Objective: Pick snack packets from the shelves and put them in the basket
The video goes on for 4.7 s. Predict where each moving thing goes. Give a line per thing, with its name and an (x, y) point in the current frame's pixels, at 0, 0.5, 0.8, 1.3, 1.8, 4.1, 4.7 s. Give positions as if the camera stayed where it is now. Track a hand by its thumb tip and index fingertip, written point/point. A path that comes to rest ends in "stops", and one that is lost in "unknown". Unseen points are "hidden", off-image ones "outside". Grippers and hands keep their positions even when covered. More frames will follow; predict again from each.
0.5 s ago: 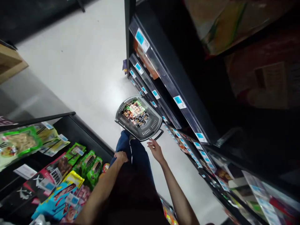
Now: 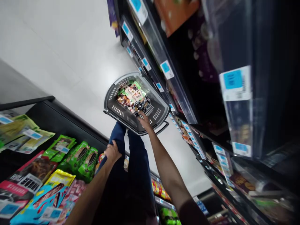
white and green snack packet: (139, 94) (139, 94) (139, 94) (140, 96) (147, 120) hidden outside
left hand: (120, 155)/(113, 141) (124, 151)/(117, 141) (124, 149)/(117, 139) (123, 147)/(119, 138) (123, 150)/(118, 140) unknown

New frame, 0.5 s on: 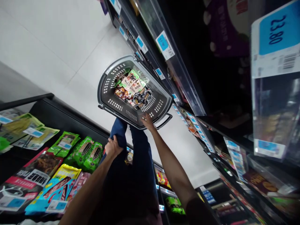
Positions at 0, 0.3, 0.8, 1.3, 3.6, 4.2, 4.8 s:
white and green snack packet: (138, 87) (138, 87) (137, 87) (145, 113) hidden hidden outside

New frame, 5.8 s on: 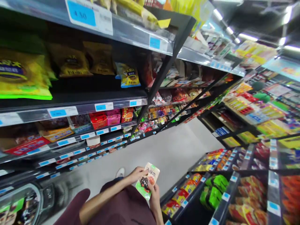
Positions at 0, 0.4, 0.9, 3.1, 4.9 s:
white and green snack packet: (147, 180) (148, 157) (160, 149) (159, 156) (155, 161)
left hand: (149, 171)/(146, 177) (149, 150)/(149, 152) (159, 145)/(158, 149) unknown
right hand: (148, 181)/(146, 179) (150, 160)/(147, 159) (164, 150)/(160, 153) (162, 156)/(158, 155) (158, 156)/(154, 159)

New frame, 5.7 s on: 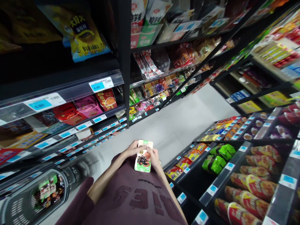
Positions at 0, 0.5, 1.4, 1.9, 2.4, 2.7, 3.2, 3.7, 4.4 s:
white and green snack packet: (144, 156) (144, 150) (146, 141) (146, 143) (145, 143) (144, 142) (146, 141) (149, 148) (148, 152)
left hand: (146, 148)/(144, 147) (145, 143)/(144, 137) (144, 141)/(145, 138) (144, 141)/(145, 139) (143, 140)/(144, 139) (141, 141)/(143, 139) (145, 144)/(147, 138) (146, 148)/(149, 144) (122, 120)/(120, 116)
right hand: (147, 148)/(147, 154) (150, 145)/(147, 151) (150, 144)/(149, 144) (149, 145)/(149, 150) (148, 144)/(150, 150) (147, 144)/(149, 150) (147, 144)/(150, 140) (151, 143)/(149, 141) (154, 145)/(151, 144)

